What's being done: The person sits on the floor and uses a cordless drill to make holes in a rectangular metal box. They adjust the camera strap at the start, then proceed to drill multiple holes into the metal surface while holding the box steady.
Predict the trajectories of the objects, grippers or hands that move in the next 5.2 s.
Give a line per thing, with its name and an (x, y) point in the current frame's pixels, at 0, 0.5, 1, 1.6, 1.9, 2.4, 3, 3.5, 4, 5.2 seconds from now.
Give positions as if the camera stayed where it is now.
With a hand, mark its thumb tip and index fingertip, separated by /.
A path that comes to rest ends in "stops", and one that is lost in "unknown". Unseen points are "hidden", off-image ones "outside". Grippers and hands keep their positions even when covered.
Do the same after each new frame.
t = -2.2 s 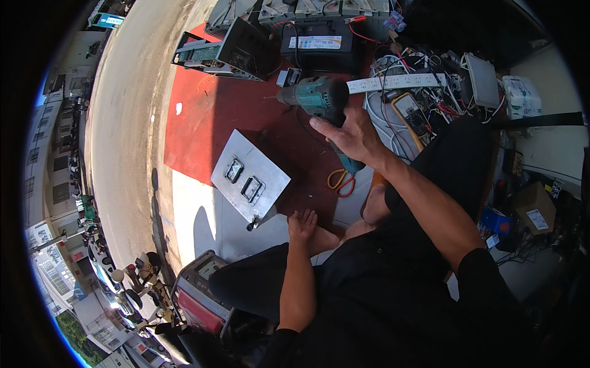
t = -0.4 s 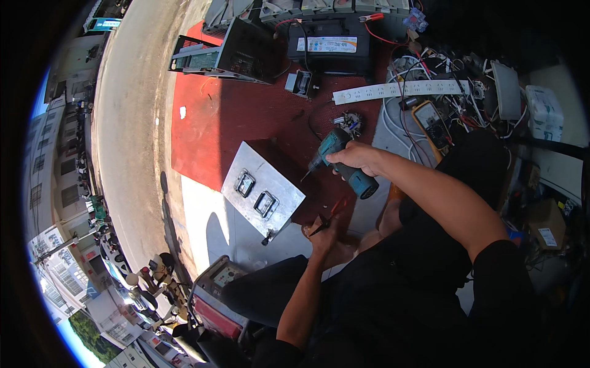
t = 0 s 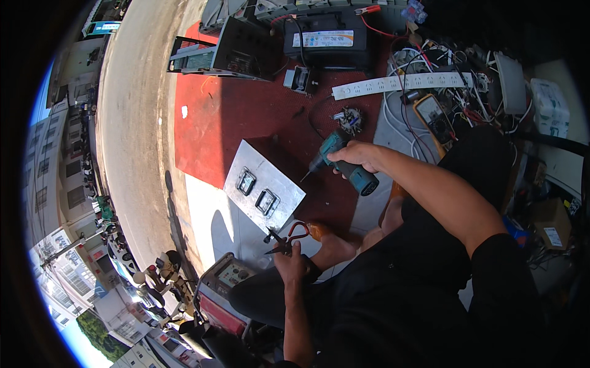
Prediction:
teal cordless drill: (340, 156) (339, 157) (336, 155) (338, 143) (307, 126) (291, 123) (286, 117) stops
scissors with red and yellow handles: (287, 246) (287, 240) (288, 231) (279, 224) (264, 204) (266, 189) (272, 187) (266, 180) (264, 142) (255, 140)
left hand: (294, 241)/(292, 241) (281, 247)/(288, 243) (281, 242)/(286, 234) (267, 239)/(273, 232) (266, 226)/(263, 218) (273, 214)/(272, 210) (279, 212)/(282, 213) (276, 207)/(282, 206) (271, 171)/(280, 167) (252, 159)/(259, 162)
right hand: (327, 157)/(331, 162) (325, 159)/(329, 164) (323, 157)/(328, 162) (323, 144)/(327, 149) (294, 124)/(296, 129) (280, 124)/(283, 130) (273, 120)/(278, 125) (268, 117)/(275, 121) (271, 118)/(277, 121) (273, 119)/(278, 122)

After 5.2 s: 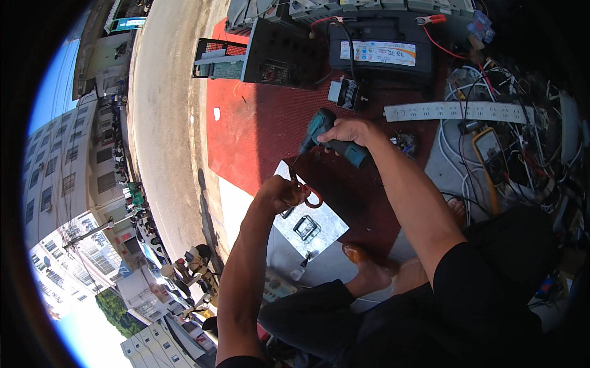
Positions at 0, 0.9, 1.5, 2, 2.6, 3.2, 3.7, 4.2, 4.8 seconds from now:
scissors with red and yellow handles: (299, 186) (300, 186) (299, 195) (296, 192) (285, 192) stops
left hand: (292, 181)/(299, 183) (292, 182)/(297, 181) (290, 190)/(300, 191) (289, 186)/(295, 188) (281, 178)/(285, 186) stops

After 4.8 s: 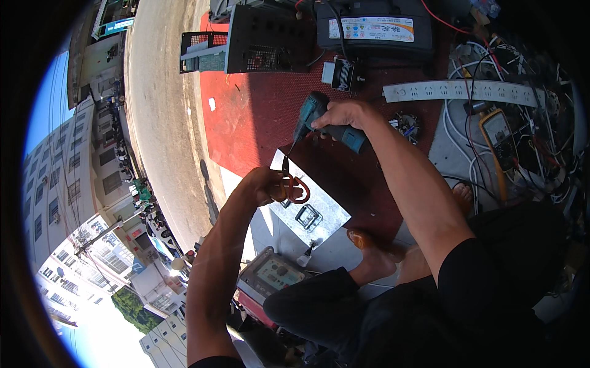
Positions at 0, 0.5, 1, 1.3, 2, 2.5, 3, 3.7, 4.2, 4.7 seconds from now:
teal cordless drill: (324, 119) (323, 118) (324, 118) (325, 118) (325, 117) (326, 117) (328, 119) (361, 147) stops
scissors with red and yellow handles: (289, 181) (285, 181) (281, 178) (282, 179) (284, 178) (287, 180) (291, 182) (312, 221) (275, 204) (290, 202)
left hand: (278, 174)/(286, 175) (277, 175)/(285, 177) (274, 171)/(281, 176) (276, 171)/(281, 177) (277, 172)/(281, 175) (275, 174)/(284, 180) (285, 185)/(290, 193) (304, 231)/(312, 230) (287, 225)/(271, 219) (297, 214)/(281, 206)
right hand: (312, 125)/(320, 130) (311, 126)/(319, 130) (310, 127)/(318, 128) (311, 126)/(320, 128) (311, 126)/(321, 128) (313, 124)/(320, 128) (315, 126)/(320, 128) (320, 175)/(330, 171) (288, 200)/(287, 206) (345, 163)/(351, 161)

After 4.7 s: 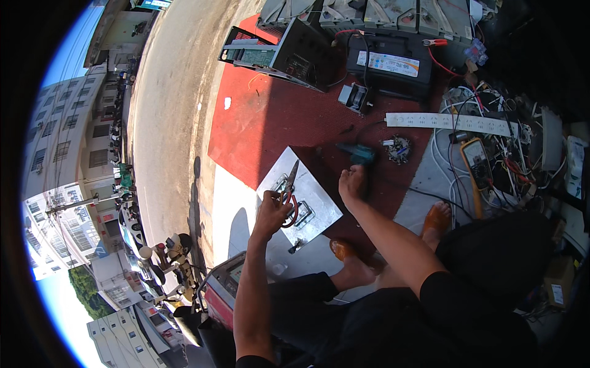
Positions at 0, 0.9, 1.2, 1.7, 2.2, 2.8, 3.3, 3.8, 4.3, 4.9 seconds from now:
teal cordless drill: (360, 159) (354, 128) (344, 130) (339, 140) (341, 142) (341, 142) (338, 136) (338, 130) stops
scissors with red and yellow handles: (289, 194) (269, 163) (273, 161) (274, 158) (276, 157) stops
left hand: (294, 205)/(279, 198) (270, 165)/(265, 155) (272, 159)/(269, 160) (267, 159)/(266, 160) (270, 159)/(264, 159) (272, 157)/(267, 156) (270, 155)/(267, 155) (270, 150)/(268, 152) (270, 152)/(268, 153) (273, 156)/(269, 155)
right hand: (342, 172)/(347, 172) (347, 131)/(349, 136) (338, 136)/(338, 136) (332, 144)/(333, 147) (334, 145)/(333, 148) (334, 145)/(333, 149) (330, 140)/(331, 144) (330, 132)/(332, 140) stops

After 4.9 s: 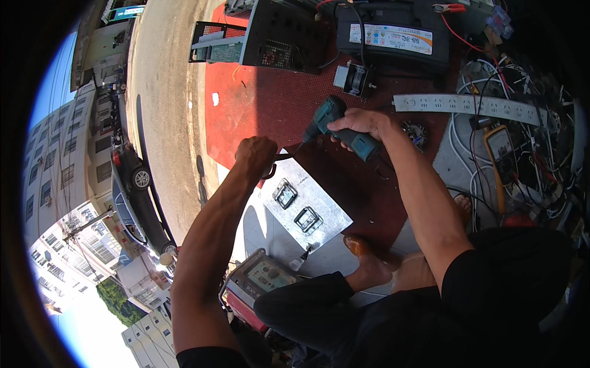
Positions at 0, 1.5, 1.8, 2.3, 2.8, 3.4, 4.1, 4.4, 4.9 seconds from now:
scissors with red and yellow handles: (273, 159) (268, 159) (267, 160) (266, 164) (277, 171) (266, 161) stops
left hand: (267, 161)/(263, 161) (257, 161)/(261, 156) (258, 162)/(262, 157) (256, 168)/(263, 163) (264, 174)/(274, 168) (252, 164)/(261, 157) (259, 156)/(259, 155) (259, 160)/(259, 157) (260, 161)/(259, 159)

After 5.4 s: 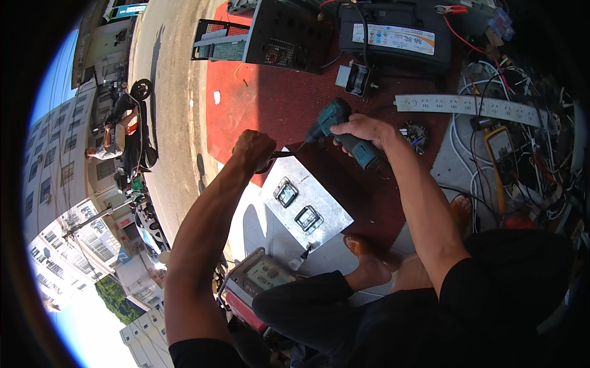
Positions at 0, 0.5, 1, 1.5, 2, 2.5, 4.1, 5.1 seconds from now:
teal cordless drill: (342, 128) (342, 128) (343, 129) (347, 127) (433, 142) (481, 178) stops
scissors with red and yellow handles: (271, 156) (270, 159) (271, 160) (275, 165) (361, 205) (422, 204) (421, 200) (439, 195)
left hand: (262, 159)/(261, 155) (261, 161)/(260, 157) (267, 162)/(265, 162) (274, 170)/(274, 166) (359, 212)/(359, 201) (428, 215)/(427, 205) (427, 205)/(424, 191) (446, 197)/(438, 179)
right hand: (331, 131)/(333, 137) (331, 132)/(334, 137) (331, 130)/(334, 137) (336, 127)/(339, 132) (421, 150)/(425, 147) (484, 169)/(477, 172) (500, 164)/(504, 155) (531, 246)/(557, 232)

